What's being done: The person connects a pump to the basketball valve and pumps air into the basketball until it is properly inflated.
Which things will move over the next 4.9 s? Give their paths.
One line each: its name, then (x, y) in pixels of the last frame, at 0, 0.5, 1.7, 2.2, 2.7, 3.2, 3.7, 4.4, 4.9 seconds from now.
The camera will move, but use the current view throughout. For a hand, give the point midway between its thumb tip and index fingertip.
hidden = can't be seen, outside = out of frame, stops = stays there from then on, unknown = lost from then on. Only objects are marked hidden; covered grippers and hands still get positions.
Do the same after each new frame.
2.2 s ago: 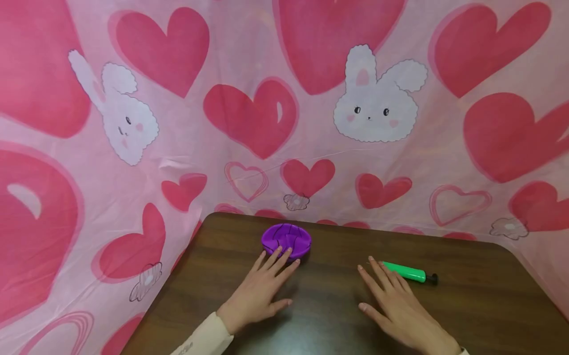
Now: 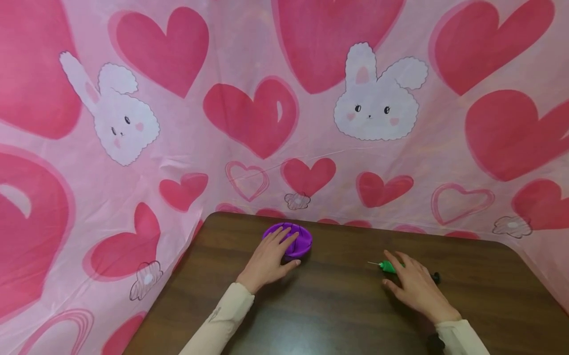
deflated purple basketball: (288, 241) (288, 241) (287, 240) (288, 245) (296, 257) (301, 267) stops
green hand pump with black plunger: (405, 271) (405, 271) (405, 273) (399, 277) (381, 278) (365, 285) (363, 286) (363, 284) (362, 278)
left hand: (299, 250) (303, 247) (302, 250) (304, 255) (312, 269) (317, 285) (322, 286) stops
right hand: (385, 270) (388, 272) (395, 275) (388, 278) (370, 281) (353, 286) (350, 288) (358, 288) (369, 286)

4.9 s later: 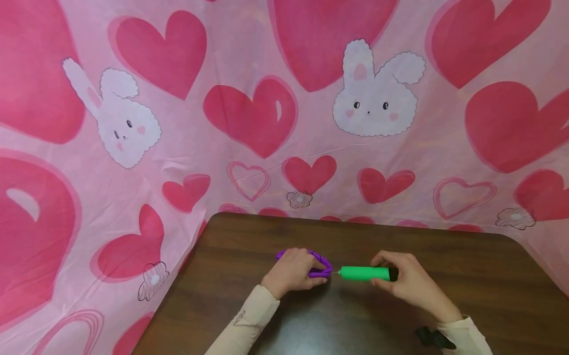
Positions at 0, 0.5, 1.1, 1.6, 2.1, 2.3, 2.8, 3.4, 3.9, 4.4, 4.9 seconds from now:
green hand pump with black plunger: (365, 273) (363, 270) (358, 268) (354, 268) (352, 269) (353, 269) (355, 270) stops
left hand: (328, 280) (322, 281) (321, 279) (321, 279) (323, 280) (322, 282) (333, 279) (359, 275) (364, 279) stops
right hand: (372, 281) (373, 274) (369, 272) (364, 273) (361, 273) (361, 272) (361, 271) (364, 275) (366, 275) (381, 274) (389, 274)

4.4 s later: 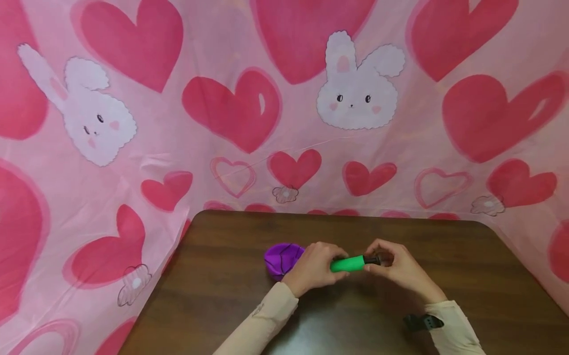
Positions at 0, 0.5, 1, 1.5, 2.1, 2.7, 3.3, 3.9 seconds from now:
right hand: (367, 265) (374, 264) (405, 255) (418, 252) (399, 253) (371, 258) (373, 257) (408, 249)

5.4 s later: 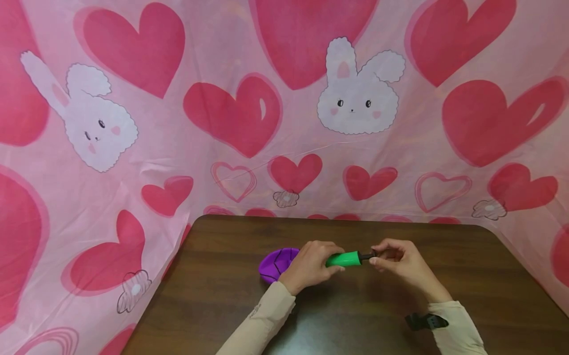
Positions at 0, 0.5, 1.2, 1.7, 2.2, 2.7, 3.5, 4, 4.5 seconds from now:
right hand: (373, 260) (371, 260) (400, 252) (412, 248) (399, 250) (370, 258) (371, 258) (392, 253) (412, 248)

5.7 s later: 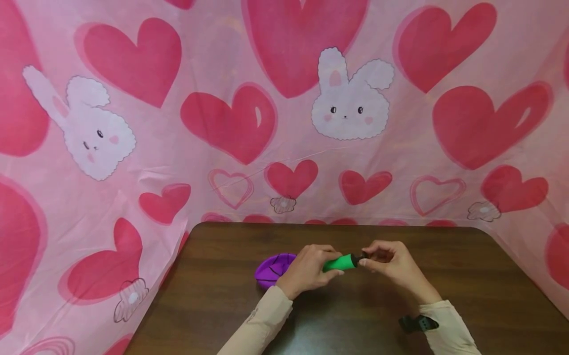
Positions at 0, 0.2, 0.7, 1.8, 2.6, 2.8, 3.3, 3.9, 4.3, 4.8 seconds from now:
right hand: (364, 262) (363, 262) (364, 261) (403, 248) (372, 256) (362, 259) (361, 260) (370, 256) (395, 250) (402, 250)

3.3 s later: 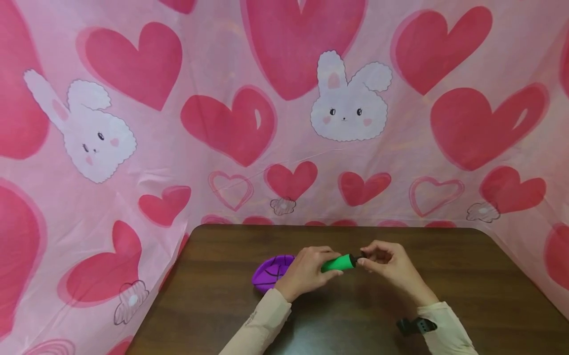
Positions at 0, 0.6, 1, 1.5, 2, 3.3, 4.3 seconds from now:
right hand: (361, 260) (370, 257) (395, 250) (401, 250) (377, 253) (365, 256) (397, 248)

